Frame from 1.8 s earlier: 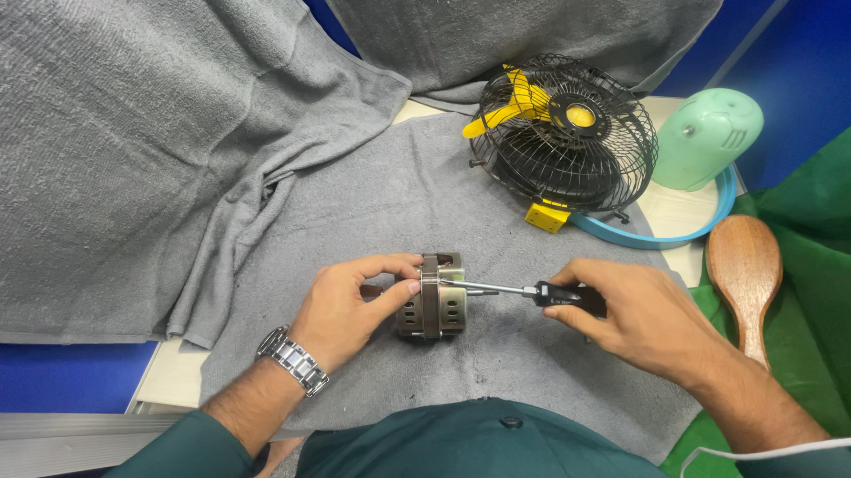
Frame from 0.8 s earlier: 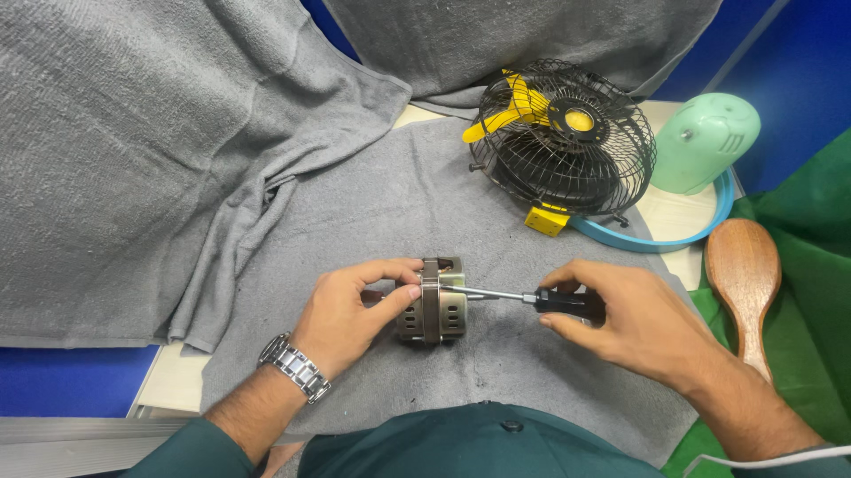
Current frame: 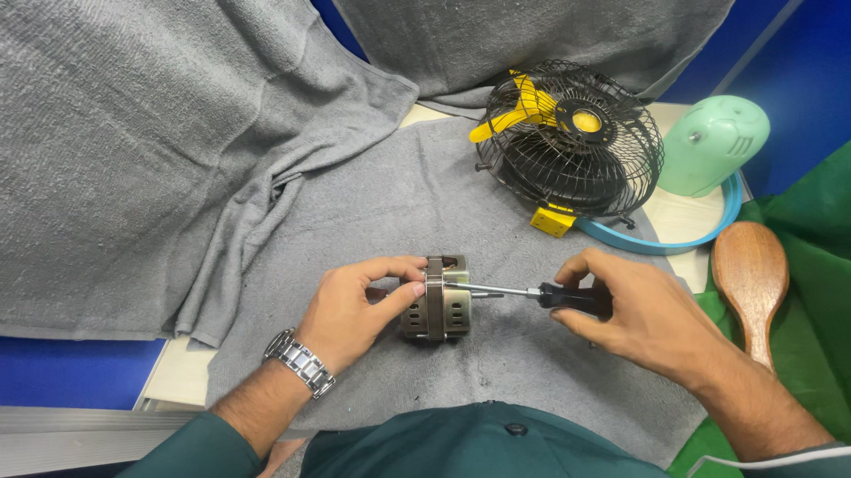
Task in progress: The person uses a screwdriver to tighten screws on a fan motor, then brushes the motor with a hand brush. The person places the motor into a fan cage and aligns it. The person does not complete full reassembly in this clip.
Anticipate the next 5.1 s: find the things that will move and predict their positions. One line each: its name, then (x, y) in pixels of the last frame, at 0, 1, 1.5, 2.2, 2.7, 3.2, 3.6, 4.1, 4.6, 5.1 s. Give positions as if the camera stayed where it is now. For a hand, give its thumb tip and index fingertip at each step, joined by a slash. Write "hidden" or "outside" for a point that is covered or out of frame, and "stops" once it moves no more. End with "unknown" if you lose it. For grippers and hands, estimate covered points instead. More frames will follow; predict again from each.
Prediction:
right hand: (556, 315)/(564, 281) (551, 308)/(550, 285) (548, 310)/(550, 285) (548, 306)/(556, 296) (552, 312)/(552, 285) (552, 312)/(562, 280) (551, 318)/(558, 282) (552, 305)/(556, 286) stops

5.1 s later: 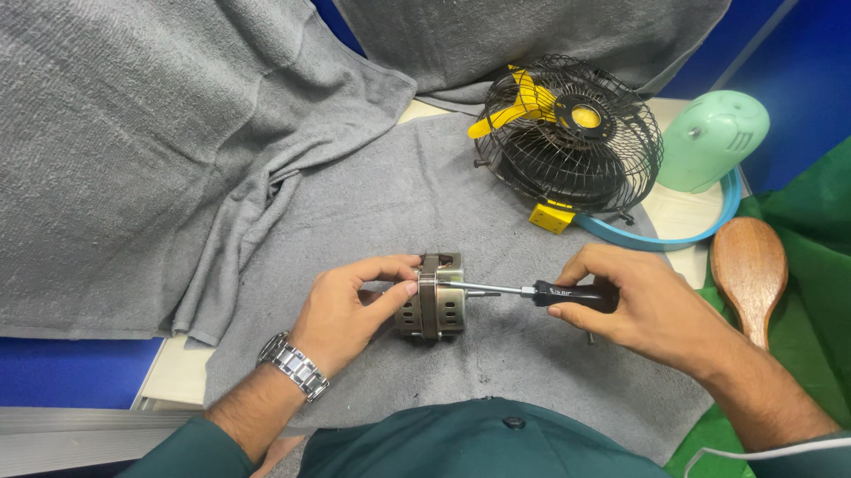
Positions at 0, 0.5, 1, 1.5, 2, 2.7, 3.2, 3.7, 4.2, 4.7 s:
right hand: (549, 312)/(560, 288) (542, 322)/(548, 280) (545, 306)/(552, 284) (547, 309)/(553, 294) (551, 313)/(562, 299) (549, 308)/(554, 284) (550, 304)/(556, 284) (546, 318)/(555, 285) (540, 318)/(544, 277) (543, 310)/(541, 279)

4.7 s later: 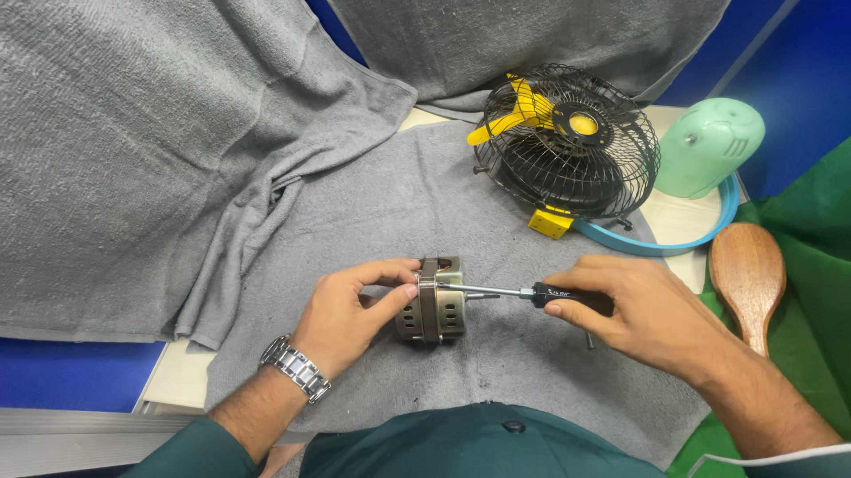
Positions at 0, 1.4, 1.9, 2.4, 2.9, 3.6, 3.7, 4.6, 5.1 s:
metal fan motor: (429, 299) (433, 299) (435, 299) (436, 301) (437, 300) (436, 302) (441, 306) (465, 293) (482, 304)
black-handled screwdriver: (528, 292) (534, 295) (535, 295) (536, 297) (539, 300) (523, 303) (515, 293) (522, 276) (547, 283)
left hand: (411, 289)/(414, 281) (418, 289)/(423, 279) (419, 290)/(421, 283) (419, 293)/(422, 287) (420, 293)/(422, 287) (424, 305)/(401, 252) (431, 314)/(406, 259) (478, 344)/(440, 258) (498, 376)/(460, 255)
right hand: (543, 313)/(541, 282) (552, 322)/(568, 295) (551, 308)/(548, 290) (553, 317)/(563, 291) (551, 319)/(561, 300) (516, 327)/(521, 308) (508, 315)/(500, 306) (515, 285)/(487, 301) (531, 304)/(509, 287)

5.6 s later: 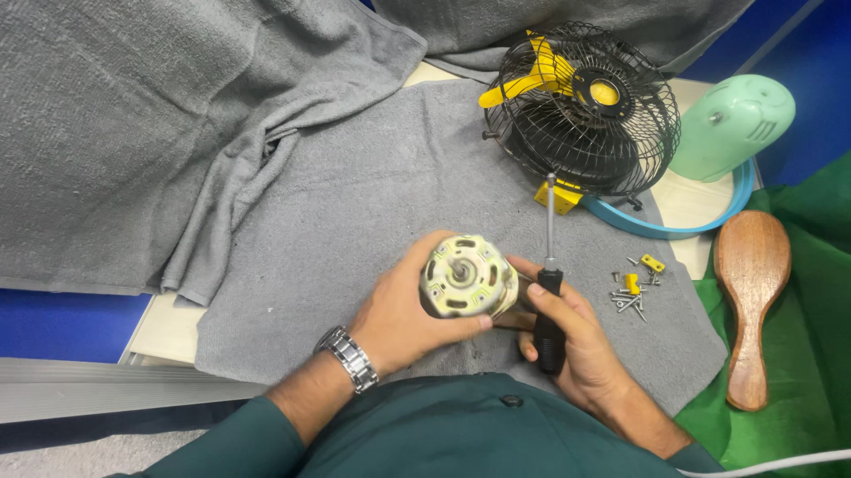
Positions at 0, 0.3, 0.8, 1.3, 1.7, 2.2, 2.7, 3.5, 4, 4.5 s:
metal fan motor: (467, 280) (468, 274) (452, 267) (469, 258) (479, 269) (482, 265) (518, 286) (519, 302) (513, 294) (497, 275)
black-handled screwdriver: (551, 267) (552, 264) (518, 243) (529, 252) (547, 255) (496, 233) stops
left hand: (483, 326)/(454, 237) (442, 255)/(454, 250) (410, 242)/(467, 272) (449, 255)/(441, 224) (441, 247)/(453, 243) (434, 239)/(447, 243) (452, 259)/(456, 254) (454, 277)/(447, 277) (453, 272)/(448, 273) (445, 263)/(455, 266)
right hand: (535, 289)/(509, 264) (523, 292)/(514, 268) (486, 280)/(485, 268) (502, 279)/(496, 283) (522, 287)/(520, 276) (552, 251)/(543, 218) (537, 282)/(519, 252) (522, 310)/(519, 259) (517, 294)/(515, 249) (559, 273)/(526, 233)

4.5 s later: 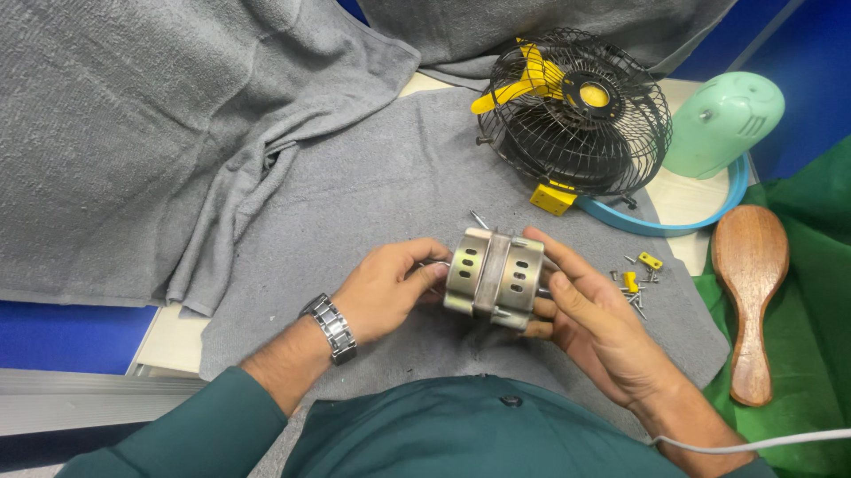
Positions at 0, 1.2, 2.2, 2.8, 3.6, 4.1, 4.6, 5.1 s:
metal fan motor: (495, 276) (496, 247) (469, 276) (483, 290) (502, 298) (457, 302) (426, 290) (426, 275)
left hand: (443, 266)/(454, 269) (442, 244)/(444, 253) (416, 227)/(463, 261) (439, 288)/(459, 235) (474, 301)/(466, 259) (429, 250)/(465, 271) (414, 245)/(437, 261) (407, 234)/(432, 247)
right hand: (554, 273)/(523, 234) (542, 249)/(518, 231) (504, 333)/(496, 280) (485, 341)/(502, 245) (518, 299)/(490, 277) (461, 333)/(474, 236) (492, 245)/(484, 228) (572, 263)/(567, 250)

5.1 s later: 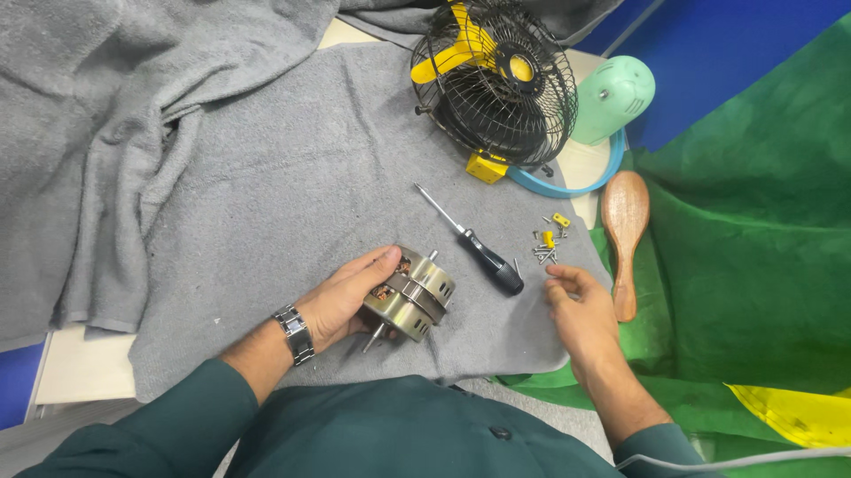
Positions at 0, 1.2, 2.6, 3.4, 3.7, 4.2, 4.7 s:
metal fan motor: (408, 292) (414, 289) (391, 274) (399, 279) (405, 293) (408, 302) (402, 295)
wooden hand brush: (625, 230) (672, 278) (473, 259) (486, 279) (483, 285) (485, 289) (495, 290)
left hand: (393, 250)/(416, 261) (383, 235)/(419, 259) (349, 220)/(417, 249) (361, 241)/(409, 258) (366, 250)/(422, 261) (375, 238)/(433, 267) (368, 232)/(430, 265)
right hand: (551, 288)/(547, 273) (660, 331)/(697, 311) (479, 311)/(482, 250) (485, 322)/(496, 260) (496, 302)/(488, 275) (501, 304)/(491, 270) (500, 314)/(498, 262)

